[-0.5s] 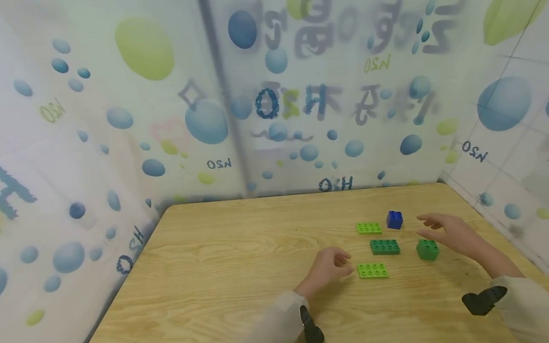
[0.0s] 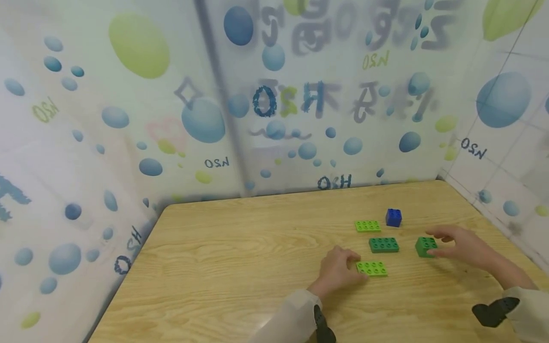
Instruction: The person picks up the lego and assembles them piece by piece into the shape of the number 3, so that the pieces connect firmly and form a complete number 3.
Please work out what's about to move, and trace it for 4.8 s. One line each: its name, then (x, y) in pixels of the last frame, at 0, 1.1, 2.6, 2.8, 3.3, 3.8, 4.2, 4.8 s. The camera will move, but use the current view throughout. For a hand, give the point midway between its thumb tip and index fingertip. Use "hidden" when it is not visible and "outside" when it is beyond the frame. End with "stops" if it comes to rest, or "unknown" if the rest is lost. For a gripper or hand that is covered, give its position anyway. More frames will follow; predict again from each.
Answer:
green square lego brick: (425, 247) (421, 247) (382, 264) stops
right hand: (421, 242) (416, 245) (376, 263) (376, 263) (375, 262) (375, 261) (383, 252) (390, 241)

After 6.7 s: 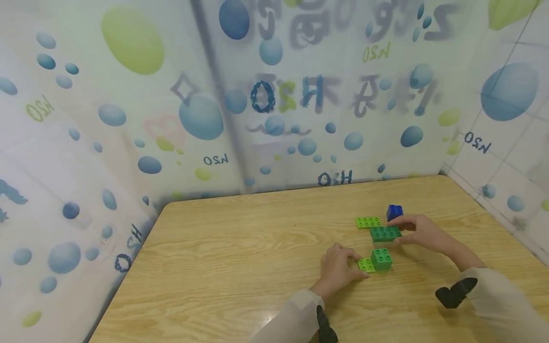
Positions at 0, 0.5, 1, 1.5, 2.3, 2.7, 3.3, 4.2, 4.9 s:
dark green long lego brick: (385, 233) (380, 238) (376, 249) stops
right hand: (386, 233) (381, 237) (376, 246) (375, 251) (376, 251) (375, 252) (376, 253) (398, 229) (396, 203)

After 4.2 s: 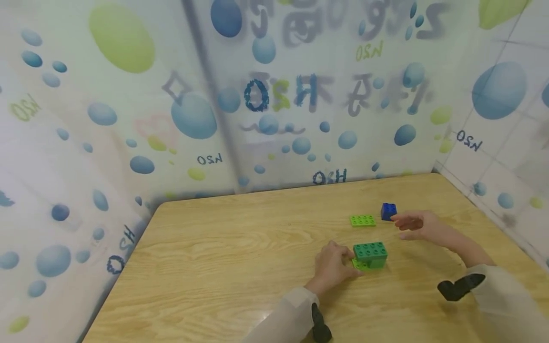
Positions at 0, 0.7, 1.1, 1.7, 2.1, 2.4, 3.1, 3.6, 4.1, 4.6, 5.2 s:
blue square lego brick: (389, 212) (389, 212) (387, 211) (388, 212) (388, 210) (386, 211) (384, 224) (382, 240) stops
right hand: (392, 227) (390, 201) (386, 204) (385, 209) (385, 206) (385, 207) (382, 220) (379, 235) (378, 240) stops

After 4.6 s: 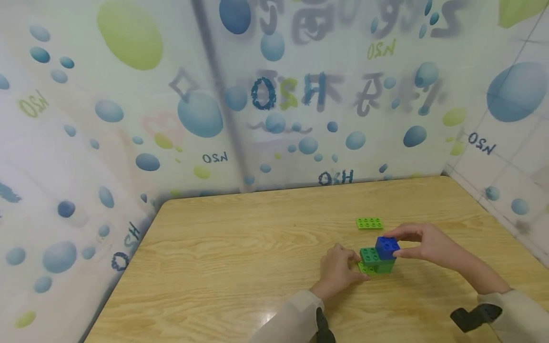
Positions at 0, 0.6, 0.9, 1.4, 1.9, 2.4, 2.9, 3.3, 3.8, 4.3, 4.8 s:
flat lime green lego plate: (370, 223) (370, 223) (370, 223) (370, 223) (370, 223) (370, 223) (369, 223) (368, 224) (372, 220) (379, 218) (382, 221)
right hand: (384, 245) (383, 244) (384, 245) (392, 227) (385, 221) (373, 221) (372, 223) (371, 223) (375, 221) (383, 218) (387, 221)

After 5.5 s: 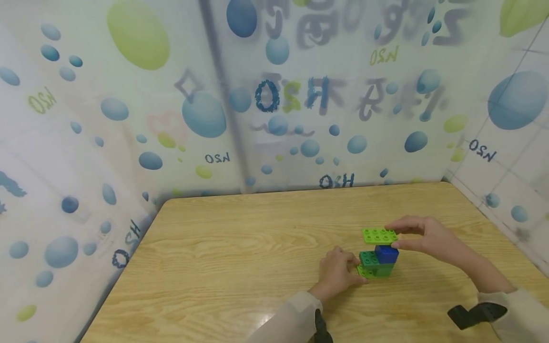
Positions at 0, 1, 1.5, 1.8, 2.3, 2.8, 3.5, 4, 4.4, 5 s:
green square lego brick: (383, 272) (383, 272) (383, 272) (383, 272) (383, 272) (383, 272) (384, 268) (382, 261) stops
dark green long lego brick: (372, 260) (372, 260) (372, 260) (372, 260) (372, 260) (373, 261) (375, 258) (374, 249) (370, 244) (369, 246)
blue square lego brick: (387, 253) (387, 253) (387, 253) (387, 253) (387, 253) (390, 258) (389, 252) (381, 236) (373, 230) (370, 232)
flat lime green lego plate: (380, 236) (381, 244) (380, 246) (381, 246) (381, 245) (381, 244) (380, 239) (373, 224) (363, 221) (361, 226)
left hand: (360, 274) (360, 274) (360, 274) (359, 273) (356, 264) (363, 262) (364, 259) (361, 247) (357, 242) (355, 245)
right hand: (385, 235) (384, 244) (384, 245) (386, 245) (399, 246) (394, 266) (389, 258) (383, 245) (379, 240) (377, 242)

